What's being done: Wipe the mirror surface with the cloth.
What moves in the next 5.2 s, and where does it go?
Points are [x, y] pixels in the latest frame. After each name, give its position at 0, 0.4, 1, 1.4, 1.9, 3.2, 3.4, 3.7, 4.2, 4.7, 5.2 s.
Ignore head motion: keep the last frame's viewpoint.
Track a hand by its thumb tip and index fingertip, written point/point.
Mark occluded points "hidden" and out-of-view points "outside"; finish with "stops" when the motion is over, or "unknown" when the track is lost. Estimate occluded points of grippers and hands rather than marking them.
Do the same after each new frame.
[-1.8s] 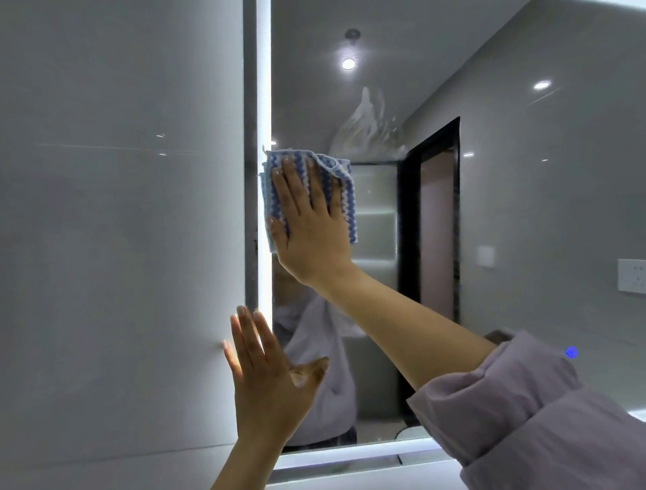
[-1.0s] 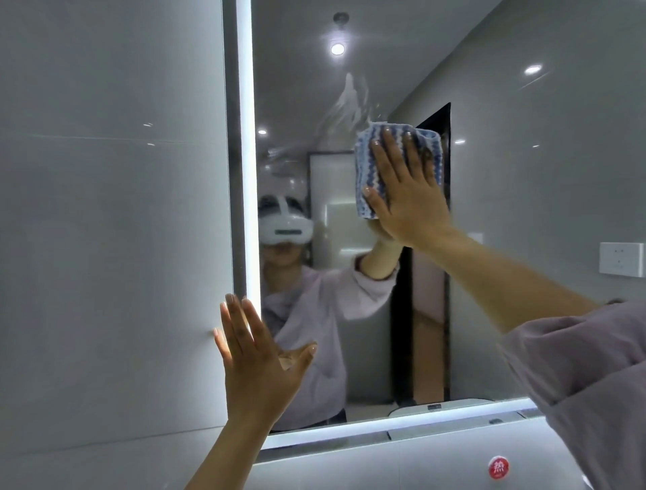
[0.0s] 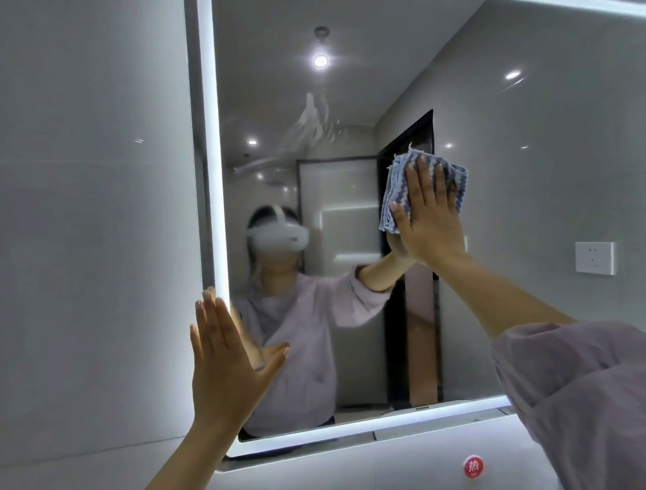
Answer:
blue and white striped cloth: [424, 194] [429, 201] [413, 193] [315, 176] [250, 185] [466, 203] [448, 186] [380, 149] [250, 159] [308, 130] [436, 150]
left hand: [290, 351]/[220, 296] [296, 295]/[227, 248] [291, 294]/[229, 254] [289, 292]/[228, 253] [290, 290]/[233, 254] [289, 293]/[230, 254] stops
right hand: [396, 201]/[415, 166] [401, 211]/[419, 176] [382, 198]/[405, 164] [280, 190]/[295, 146] [228, 206]/[220, 161] [440, 202]/[468, 176] [422, 184]/[450, 157] [348, 155]/[372, 118] [222, 184]/[223, 135] [279, 147]/[286, 99] [405, 155]/[430, 119]

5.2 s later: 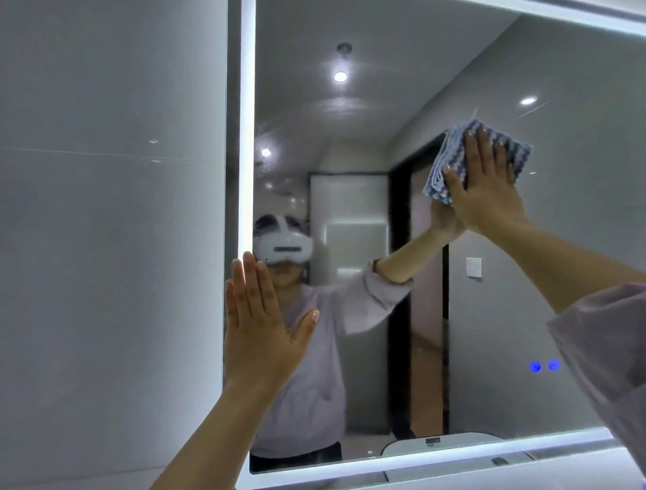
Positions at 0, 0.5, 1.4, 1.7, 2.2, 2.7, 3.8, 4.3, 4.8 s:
blue and white striped cloth: [477, 166] [412, 158] [341, 201] [453, 206] [505, 220] [398, 255] [449, 273] [514, 271] [486, 268]
right hand: [444, 169]/[471, 133] [379, 157]/[407, 123] [311, 222]/[319, 173] [420, 219]/[439, 179] [475, 223]/[497, 191] [364, 266]/[381, 222] [426, 291]/[427, 247] [485, 282]/[497, 244] [455, 272]/[479, 239]

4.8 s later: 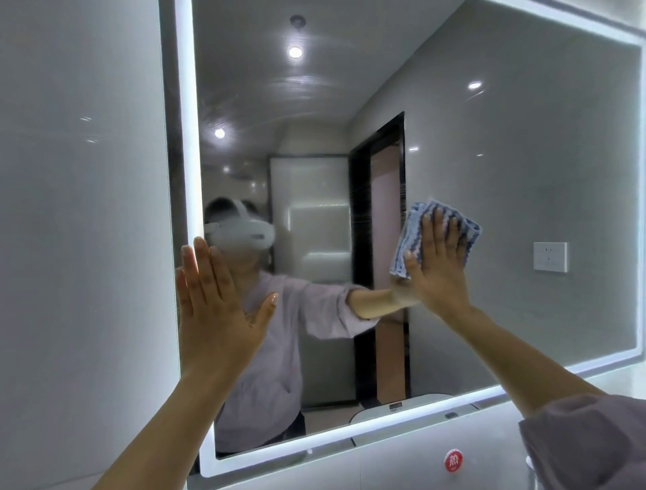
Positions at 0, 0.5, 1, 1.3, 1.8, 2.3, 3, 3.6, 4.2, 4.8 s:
blue and white striped cloth: [436, 242] [311, 209] [356, 206] [409, 205] [455, 217] [474, 247] [478, 270] [490, 287] [557, 274] [505, 253]
left hand: [275, 294]/[208, 244] [273, 293]/[209, 244] [275, 297]/[213, 244] [278, 298]/[212, 245] [322, 291]/[253, 244] [423, 302]/[383, 248] [449, 303]/[406, 264] [450, 306]/[406, 267] [444, 306]/[403, 267] [444, 307]/[403, 268]
right hand: [409, 248]/[429, 216] [278, 228]/[290, 180] [331, 224]/[337, 179] [383, 218]/[392, 180] [431, 233]/[435, 194] [449, 266]/[457, 225] [461, 289]/[458, 253] [476, 301]/[472, 268] [545, 281]/[543, 258] [480, 266]/[493, 232]

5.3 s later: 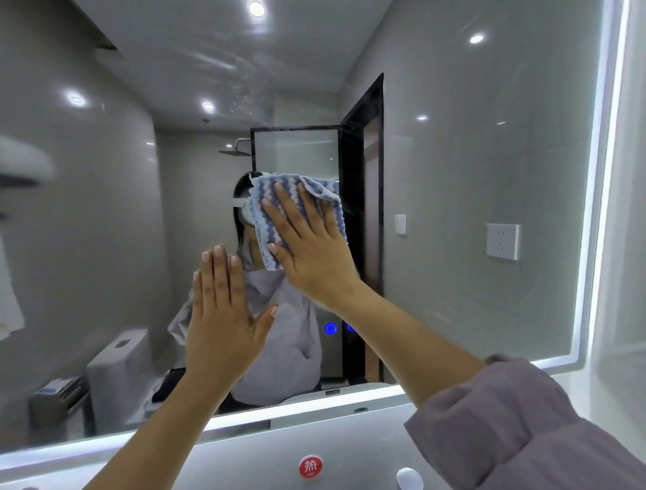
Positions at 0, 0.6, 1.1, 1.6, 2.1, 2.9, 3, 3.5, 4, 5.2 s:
blue and white striped cloth: [298, 220] [416, 215] [463, 223] [335, 219] [301, 225] [408, 220] [427, 222] [441, 234] [316, 203] [435, 181]
right hand: [276, 240]/[275, 198] [397, 227]/[401, 191] [442, 229]/[457, 201] [306, 233]/[314, 192] [280, 243]/[275, 203] [384, 230]/[395, 194] [403, 232]/[419, 199] [417, 237]/[443, 210] [285, 218]/[298, 174] [406, 189]/[432, 154]

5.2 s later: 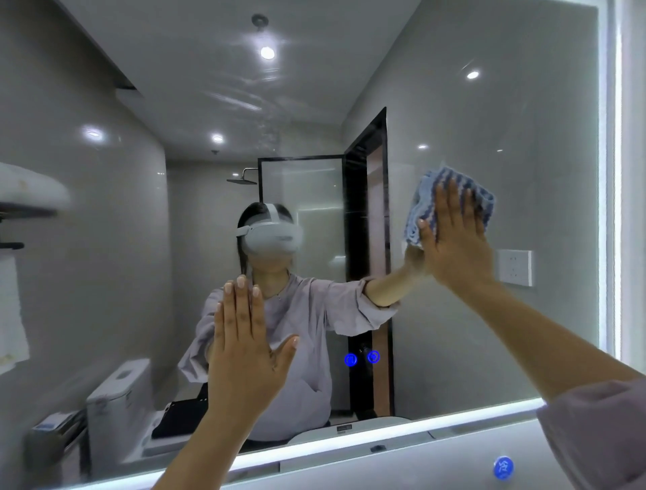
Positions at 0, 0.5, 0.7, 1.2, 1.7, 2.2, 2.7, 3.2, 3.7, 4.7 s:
blue and white striped cloth: [450, 211] [428, 211] [366, 194] [262, 194] [335, 179] [419, 167] [420, 172] [407, 167] [264, 140] [371, 126]
left hand: [295, 335]/[248, 290] [295, 335]/[248, 289] [295, 335]/[248, 290] [294, 335]/[249, 292] [294, 334]/[248, 289] [291, 332]/[249, 285] [293, 274]/[251, 220] stops
right hand: [422, 219]/[446, 185] [400, 211]/[427, 183] [332, 203]/[358, 165] [238, 218]/[230, 173] [313, 199]/[313, 155] [390, 177]/[405, 142] [392, 181]/[407, 146] [376, 176]/[396, 138] [233, 157]/[235, 102] [343, 141]/[351, 98]

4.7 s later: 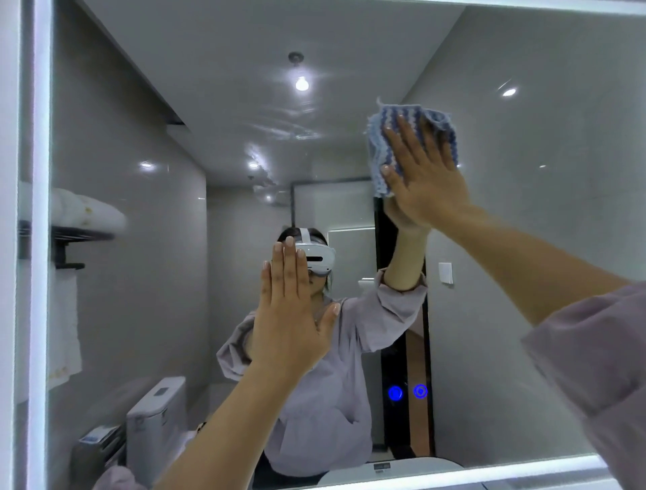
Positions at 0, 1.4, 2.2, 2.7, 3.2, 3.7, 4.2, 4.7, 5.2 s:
blue and white striped cloth: [413, 150] [266, 151] [412, 123] [500, 135] [427, 217] [412, 269] [487, 263] [529, 251] [532, 253]
left hand: [337, 298]/[293, 247] [339, 300]/[292, 248] [337, 299]/[294, 248] [336, 298]/[292, 248] [336, 300]/[297, 247] [337, 303]/[297, 250] [337, 307]/[297, 252] [414, 305]/[360, 250] [479, 308]/[431, 251]
right hand: [385, 165]/[392, 123] [236, 175]/[236, 125] [380, 138]/[391, 95] [466, 139]/[494, 109] [391, 240]/[411, 190] [382, 290]/[392, 242] [460, 285]/[465, 239] [505, 276]/[499, 232] [512, 278]/[505, 231]

